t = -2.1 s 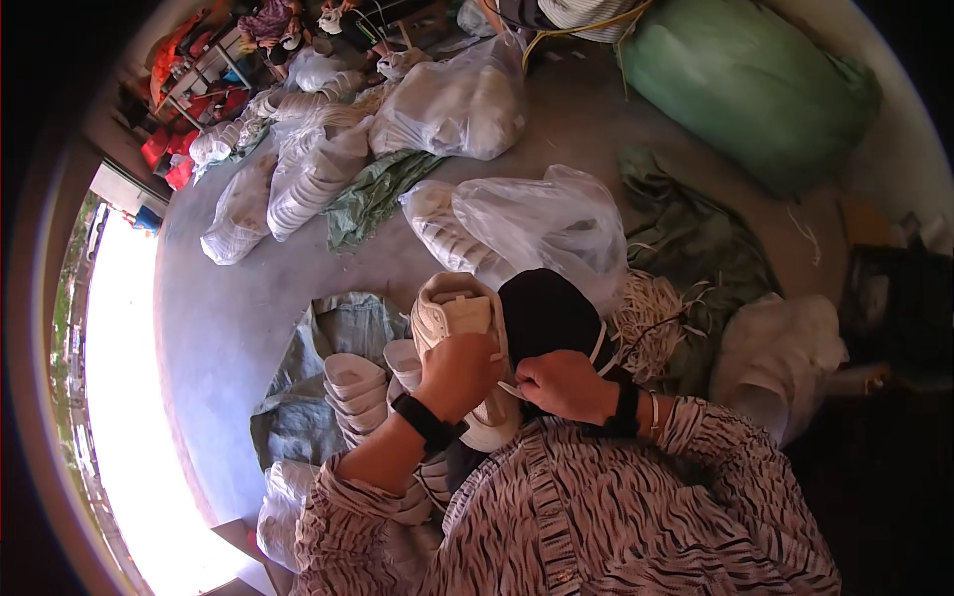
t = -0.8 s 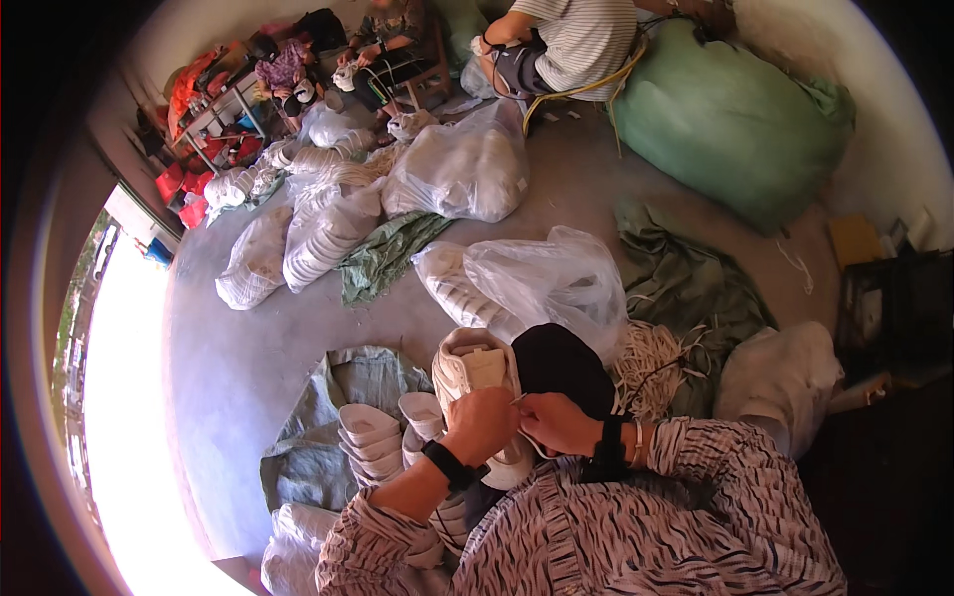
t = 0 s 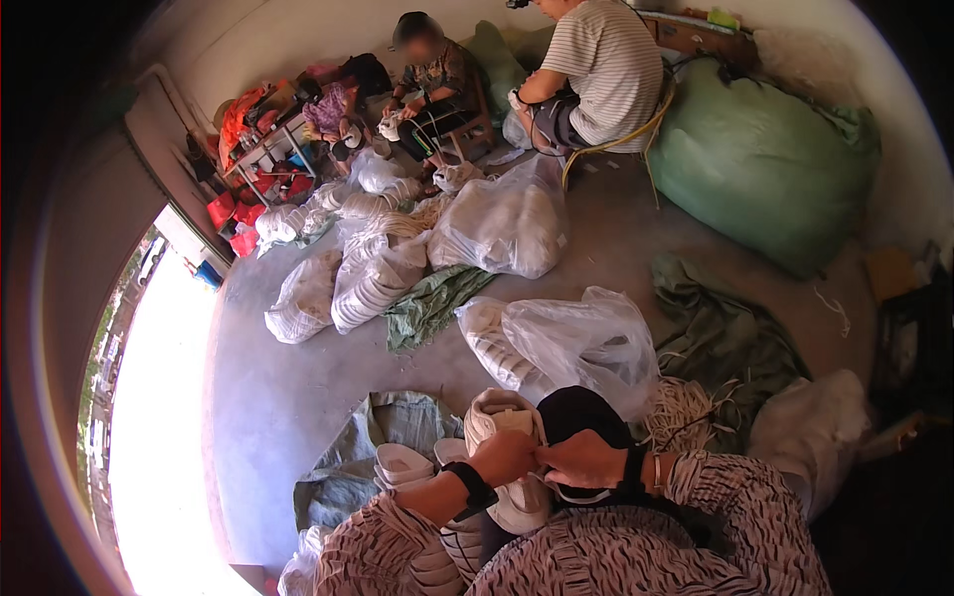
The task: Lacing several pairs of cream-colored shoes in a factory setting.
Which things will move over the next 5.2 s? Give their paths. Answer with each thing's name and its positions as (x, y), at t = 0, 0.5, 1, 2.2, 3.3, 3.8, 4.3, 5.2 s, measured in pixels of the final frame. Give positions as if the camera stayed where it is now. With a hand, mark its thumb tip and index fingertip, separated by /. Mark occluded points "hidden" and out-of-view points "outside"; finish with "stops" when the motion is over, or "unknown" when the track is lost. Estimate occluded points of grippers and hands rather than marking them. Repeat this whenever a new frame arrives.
cream shoelace: (537, 471) (537, 479) (538, 481) (546, 448) (508, 474) (509, 472) (517, 486) (517, 483)
left hand: (531, 462)/(525, 464) (526, 470)/(525, 472) (521, 468)/(520, 472) (482, 481)/(488, 467) (507, 490)/(505, 497) (512, 488)/(507, 491) (515, 482)/(501, 453) (507, 487)/(501, 475)
right hand: (545, 479)/(540, 462) (541, 475)/(542, 463) (538, 471)/(548, 468) (601, 384)/(593, 396) (508, 462)/(522, 477) (515, 470)/(514, 481) (508, 474)/(523, 473) (511, 478)/(517, 473)

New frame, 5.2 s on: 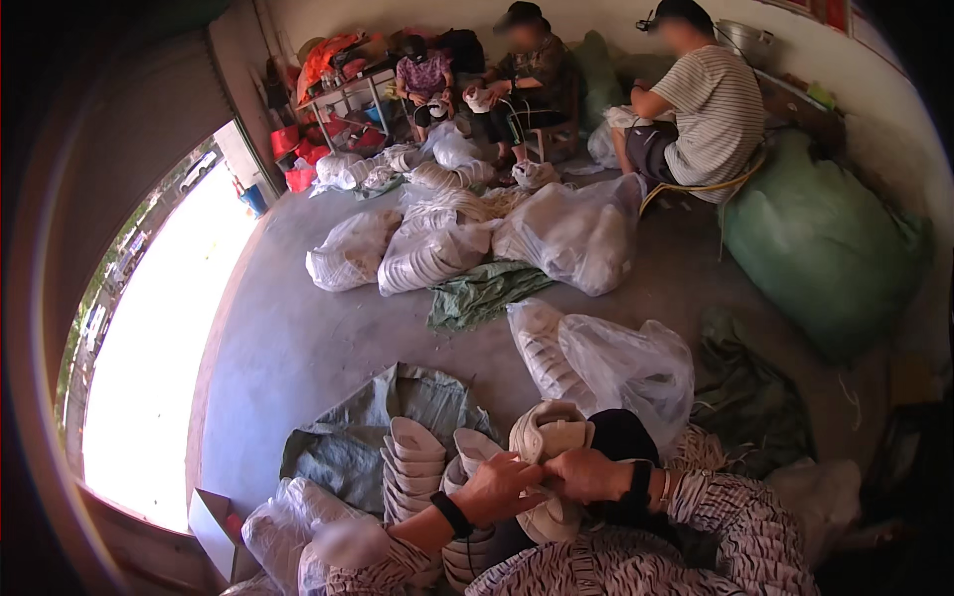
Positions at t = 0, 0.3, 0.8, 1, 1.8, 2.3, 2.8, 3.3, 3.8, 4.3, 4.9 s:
cream shoelace: (549, 492) (547, 493) (575, 469) (577, 467) (576, 466) (575, 470) (558, 472) (558, 470) (574, 438) (722, 353) (720, 376)
left hand: (538, 494)/(537, 480) (542, 494)/(534, 484) (557, 485)/(544, 474) (557, 482)/(544, 470) (557, 474)/(552, 469) (548, 444)/(552, 442) (555, 444)/(555, 439) (552, 449)/(552, 437) (563, 501)/(554, 456) (552, 491)/(553, 455) (591, 457)/(595, 464)
right hand: (545, 486)/(550, 482) (551, 484)/(553, 477) (567, 404)/(567, 414) (567, 411)/(566, 417) (582, 416)/(581, 423) (573, 417)/(557, 417) (553, 426)/(534, 427) (553, 424)/(531, 426) (581, 356)/(572, 368) (827, 149)/(820, 149) (857, 140)/(849, 128)

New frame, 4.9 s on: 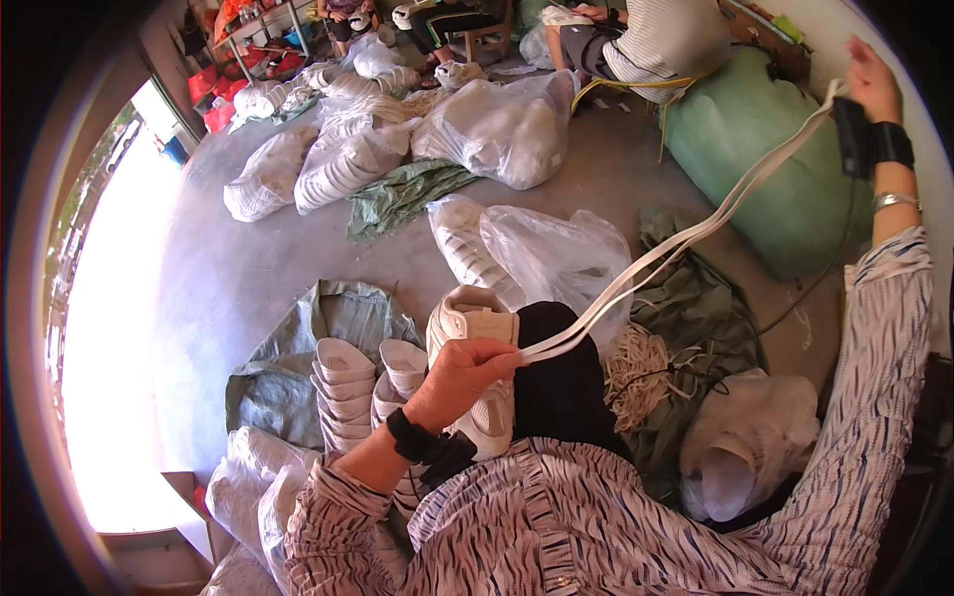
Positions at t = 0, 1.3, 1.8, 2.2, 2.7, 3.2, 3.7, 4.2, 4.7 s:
cream shoelace: (656, 259) (491, 387) (493, 384) (497, 391) (507, 390) (468, 358) (467, 361) (480, 340) (475, 374)
left hand: (511, 359)/(518, 367) (460, 408)/(464, 391) (458, 402)/(462, 392) (473, 410)/(465, 403) (495, 410)/(497, 397) (495, 417)/(494, 398) (478, 446)/(484, 433) (489, 437)/(499, 430) (462, 390)/(464, 377)
right hand: (819, 46)/(810, 36) (500, 392)/(508, 411) (505, 396)/(507, 416) (512, 402)/(510, 416) (514, 406)/(516, 421) (439, 304)/(454, 323) (462, 322)/(483, 338) (473, 291)/(490, 307) (497, 356)/(512, 339)

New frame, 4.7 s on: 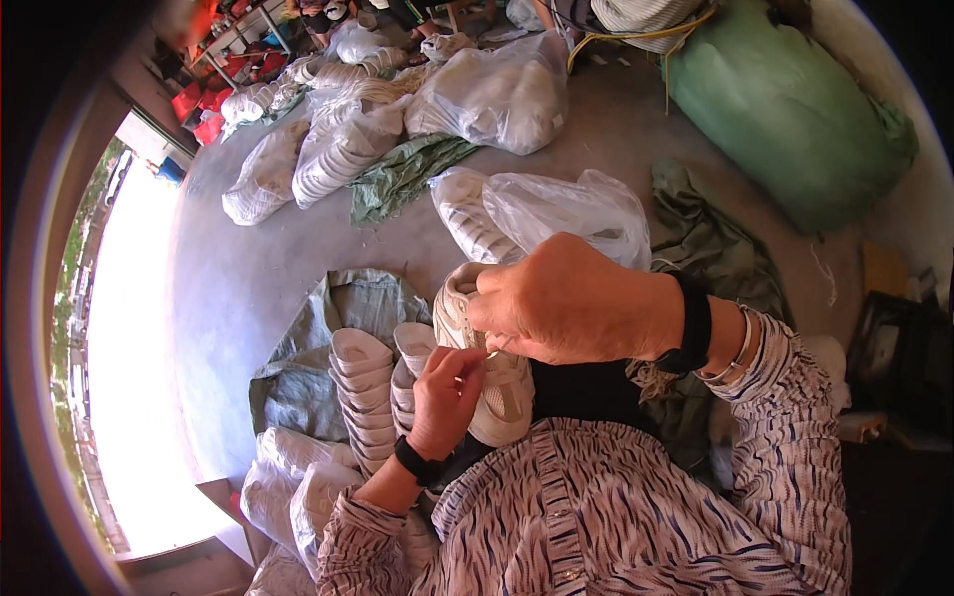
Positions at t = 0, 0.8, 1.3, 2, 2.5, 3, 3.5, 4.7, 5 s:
cream shoelace: (489, 356) (500, 352) (516, 357) (508, 373) stops
left hand: (479, 370)/(481, 357) (490, 356)/(490, 352) (279, 349)/(286, 350) (284, 368)/(302, 388) (465, 380)/(466, 390) (462, 375)/(467, 383) (462, 377)/(469, 385) (465, 360)/(463, 371) (480, 360)/(484, 344)
right hand: (507, 339)/(521, 320) (521, 361)/(539, 340) (717, 273)/(718, 294) (594, 308)/(593, 318) (536, 351)/(538, 337) (543, 368)/(550, 366) (542, 359)/(548, 360) (535, 361)/(539, 358) (534, 357)/(521, 344)

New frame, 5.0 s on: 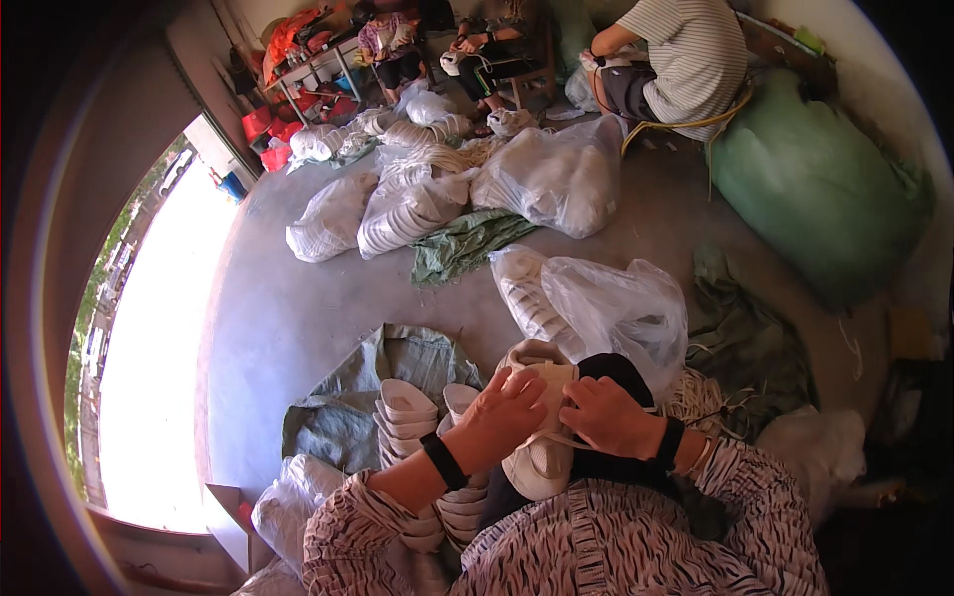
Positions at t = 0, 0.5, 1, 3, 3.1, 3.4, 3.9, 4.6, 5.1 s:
cream shoelace: (549, 437) (546, 437) (545, 437) (548, 420) (549, 423) (560, 424) (569, 411) (565, 416) (545, 422)
left hand: (529, 423)/(535, 409) (523, 426)/(518, 418) (544, 376)/(547, 376) (363, 400)/(367, 399) (407, 408)/(411, 407) (534, 447)/(524, 436) (523, 431)/(517, 426) (519, 439)/(500, 434) (459, 385)/(457, 384)
right hand: (577, 425)/(566, 412) (573, 431)/(566, 415) (579, 431)/(569, 418) (689, 364)/(680, 373) (641, 389)/(633, 401) (583, 458)/(580, 454) (653, 351)/(650, 363) (579, 457)/(577, 452) (579, 426)/(580, 427)

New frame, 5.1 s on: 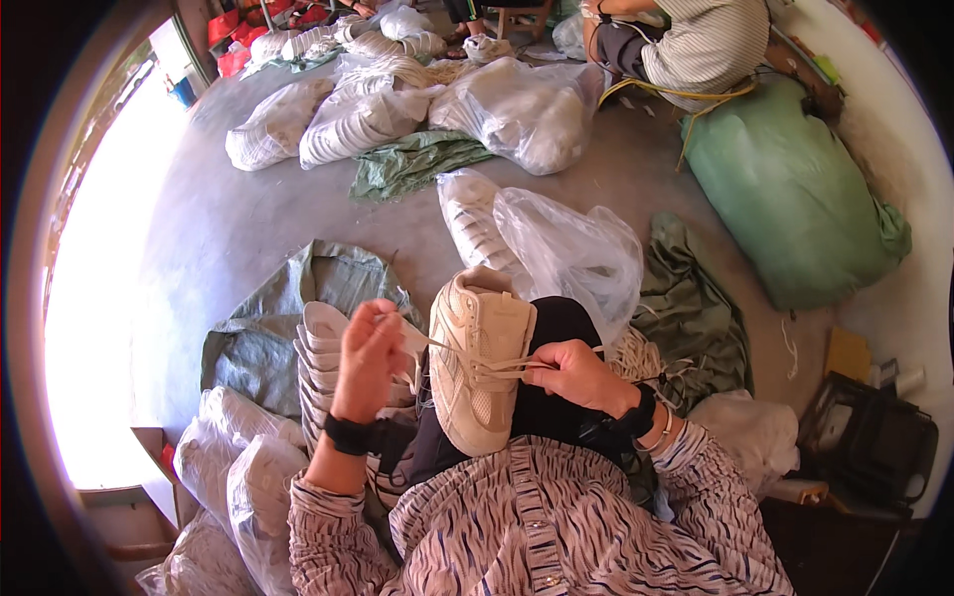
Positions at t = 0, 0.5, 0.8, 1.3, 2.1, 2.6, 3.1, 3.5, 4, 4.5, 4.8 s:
cream shoelace: (489, 367) (474, 358) (483, 372) (504, 372) (493, 367) (483, 368) (487, 368) (485, 366) (479, 377) (479, 388) (496, 373)
left hand: (394, 313)/(392, 312) (294, 292)/(295, 288) (305, 317)/(309, 316) (463, 378)/(479, 356) (462, 360)/(462, 348) (404, 343)/(416, 344) (451, 368)/(450, 375) (451, 352)/(449, 366) (470, 358)/(482, 339) (489, 361)/(497, 335) (495, 318)/(490, 314)
right hand: (526, 375)/(526, 376) (541, 345)/(536, 333) (581, 403)/(578, 411) (576, 346)/(574, 346) (525, 373)/(520, 371) (523, 357)/(531, 354) (527, 371)/(519, 361) (532, 368)/(531, 360) (516, 365)/(527, 363) (515, 366)/(516, 366) (515, 337)/(510, 331)

